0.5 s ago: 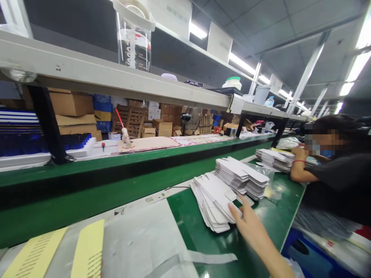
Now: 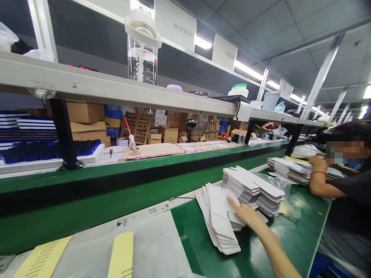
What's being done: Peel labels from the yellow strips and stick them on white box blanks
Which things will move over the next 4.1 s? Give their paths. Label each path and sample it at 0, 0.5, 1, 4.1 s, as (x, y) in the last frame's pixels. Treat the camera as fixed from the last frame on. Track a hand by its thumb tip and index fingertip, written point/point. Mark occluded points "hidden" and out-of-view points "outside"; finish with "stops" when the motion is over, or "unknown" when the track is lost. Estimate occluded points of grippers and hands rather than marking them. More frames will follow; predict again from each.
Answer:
yellow label strip: hidden (187, 235) (166, 240) (79, 271)
fanned stack of white box blanks: (219, 216) (208, 224) (187, 238) outside

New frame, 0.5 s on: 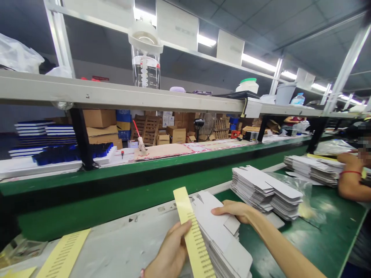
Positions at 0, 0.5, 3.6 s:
yellow label strip: (193, 234) (171, 237) (95, 257)
fanned stack of white box blanks: (215, 225) (192, 237) outside
left hand: (191, 220)/(195, 218) (172, 216)/(177, 209) (103, 252)/(111, 247)

